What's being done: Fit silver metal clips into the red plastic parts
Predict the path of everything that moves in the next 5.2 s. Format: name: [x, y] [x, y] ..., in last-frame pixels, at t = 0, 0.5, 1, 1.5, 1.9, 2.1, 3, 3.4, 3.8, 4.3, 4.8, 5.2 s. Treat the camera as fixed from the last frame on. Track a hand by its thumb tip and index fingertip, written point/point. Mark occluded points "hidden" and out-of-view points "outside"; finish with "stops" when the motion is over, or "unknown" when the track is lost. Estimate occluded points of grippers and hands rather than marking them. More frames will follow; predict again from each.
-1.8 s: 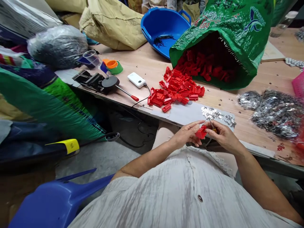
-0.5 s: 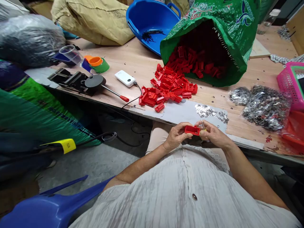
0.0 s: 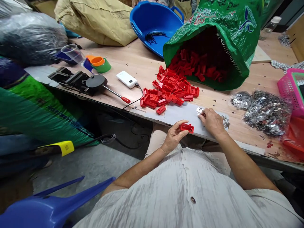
red plastic part: [187, 128] [187, 127] [192, 128] [191, 126] [193, 127] [192, 127] [193, 129] [188, 124] [190, 123] [189, 124] [189, 127] [193, 131]
small yellow-handled screwdriver: [207, 131] [207, 129] [207, 127] [209, 128] [210, 135] [209, 135] [209, 132] [204, 131] [201, 130] [196, 130] [207, 132] hidden
silver metal clip: hidden hidden [198, 126] [199, 128] [197, 132] hidden hidden hidden hidden hidden hidden hidden
left hand: [189, 131]/[188, 122] [189, 130]/[188, 121] [195, 133]/[196, 120] [194, 130]/[192, 118] [195, 131]/[194, 120] [195, 130]/[194, 120] [195, 132]/[195, 121] [191, 129]/[192, 122] [193, 129]/[195, 122] [192, 129]/[194, 123] [195, 132]/[194, 123] [191, 125]/[191, 129]
right hand: [200, 116]/[202, 116] [204, 114]/[204, 113] [197, 127]/[199, 127] [200, 130]/[200, 129] [200, 135]/[196, 133] [200, 135]/[196, 134] [203, 133]/[199, 125] [198, 131]/[196, 128] [197, 130]/[193, 128] [194, 129]/[191, 129] [203, 134]/[198, 127] [199, 136]/[193, 127]

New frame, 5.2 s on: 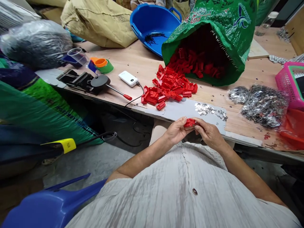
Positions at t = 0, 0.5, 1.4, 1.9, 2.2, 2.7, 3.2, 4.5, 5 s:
red plastic part: [190, 123] [192, 124] [191, 123] [188, 133] hidden hidden hidden hidden hidden
red plastic part: [161, 106] [161, 106] [161, 106] [161, 106] [161, 106] [161, 106] [167, 107] [188, 121] [191, 121]
left hand: [188, 117]/[188, 121] [189, 118]/[191, 121] [188, 118]/[186, 123] [191, 131]/[187, 131] [193, 131]/[190, 127] [167, 110]/[166, 107] [166, 111]/[167, 109] [187, 120]/[189, 117] [189, 119]/[192, 119]
right hand: [196, 127]/[190, 119] [198, 123]/[192, 122] [194, 124]/[194, 129] [204, 117]/[203, 117] [203, 114]/[202, 115] [205, 115]/[206, 114] [205, 114]/[204, 114] [209, 113]/[206, 112] [211, 113]/[208, 112]

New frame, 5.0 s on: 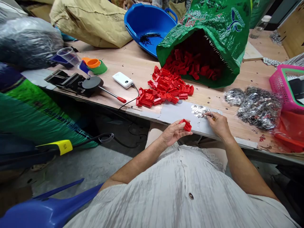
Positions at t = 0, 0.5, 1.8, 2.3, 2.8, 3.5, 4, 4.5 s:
red plastic part: [187, 125] [189, 123] [184, 121] [184, 121] [183, 120] [183, 122] [188, 123] [187, 126]
small yellow-handled screwdriver: [213, 117] [206, 126] [198, 127] [200, 124] [265, 127] [258, 132] [208, 126] [199, 127]
left hand: [185, 123]/[189, 122] [190, 123]/[191, 114] [188, 127]/[189, 119] [187, 127]/[188, 118] [188, 125]/[186, 118] [188, 127]/[186, 119] [194, 128]/[192, 119] [193, 130]/[191, 121]
right hand: [208, 116]/[205, 114] [198, 126]/[196, 125] [194, 127]/[191, 125] [196, 124]/[192, 121] [259, 124]/[256, 121] [249, 130]/[248, 127] [201, 125]/[199, 125] [194, 126]/[191, 125]

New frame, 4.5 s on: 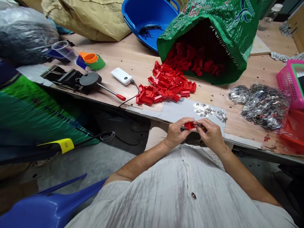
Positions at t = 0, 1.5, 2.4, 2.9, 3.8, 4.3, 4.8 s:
red plastic part: [190, 125] [190, 129] [184, 119] [184, 119] [188, 125] [188, 128] hidden
small yellow-handled screwdriver: [202, 127] [201, 126] [196, 125] hidden hidden hidden [238, 125]
left hand: [195, 130]/[193, 120] [196, 137]/[191, 126] [187, 125]/[189, 118] [188, 124]/[189, 118] [185, 118]/[188, 121] [187, 123]/[187, 127] [184, 132]/[184, 130]
right hand: [197, 126]/[193, 125] [195, 132]/[198, 129] [192, 125]/[189, 123] [190, 126]/[187, 126] [193, 129]/[188, 121] [198, 126]/[191, 122] [233, 123]/[231, 121]

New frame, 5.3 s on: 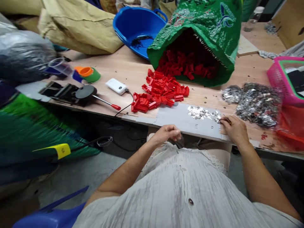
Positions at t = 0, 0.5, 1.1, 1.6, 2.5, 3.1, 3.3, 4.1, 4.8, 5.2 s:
red plastic part: hidden hidden [172, 112] [185, 127] [187, 130] [189, 132] [190, 136] [189, 138] [183, 133] [183, 133]
small yellow-handled screwdriver: [228, 122] [229, 123] [228, 121] [202, 125] [200, 130] [203, 128] [202, 129] [202, 133] [207, 122] [210, 117]
silver metal clip: hidden hidden hidden [192, 123] [192, 126] [193, 129] [194, 132] hidden hidden hidden
left hand: [180, 131]/[179, 135] [161, 105]/[161, 99] [174, 119]/[170, 117] [188, 131]/[187, 124] [187, 131]/[190, 128] [188, 134]/[191, 131] [190, 136]/[193, 135] [191, 146]/[186, 135] [184, 136]/[181, 129] [185, 137]/[181, 130]
right hand: [221, 120]/[221, 120] [223, 123]/[222, 123] [221, 121]/[220, 120] [194, 124]/[193, 124] [194, 128]/[191, 129] [193, 129]/[196, 129] [192, 132]/[198, 132] [196, 137]/[195, 134] [195, 116]/[195, 117] [200, 117]/[202, 118]

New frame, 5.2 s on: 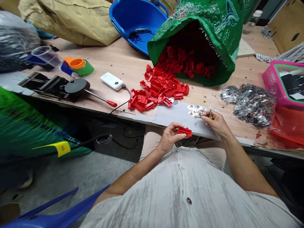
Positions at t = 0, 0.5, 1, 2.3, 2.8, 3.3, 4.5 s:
red plastic part: [185, 132] [187, 131] [189, 131] [185, 131] [182, 129] [186, 126] [187, 128]
small yellow-handled screwdriver: [211, 116] [239, 127] [252, 133] hidden [210, 117] [203, 127] [200, 135]
left hand: [187, 136]/[182, 128] [188, 134]/[183, 127] [191, 134]/[185, 127] [187, 134]/[182, 127] [184, 132]/[180, 125] [188, 131]/[188, 119] [187, 132]/[189, 120]
right hand: [201, 116]/[203, 117] [234, 124]/[231, 124] [247, 130]/[243, 127] [205, 118]/[205, 118] [205, 116]/[204, 116] [193, 128]/[193, 126] [193, 135]/[189, 134]

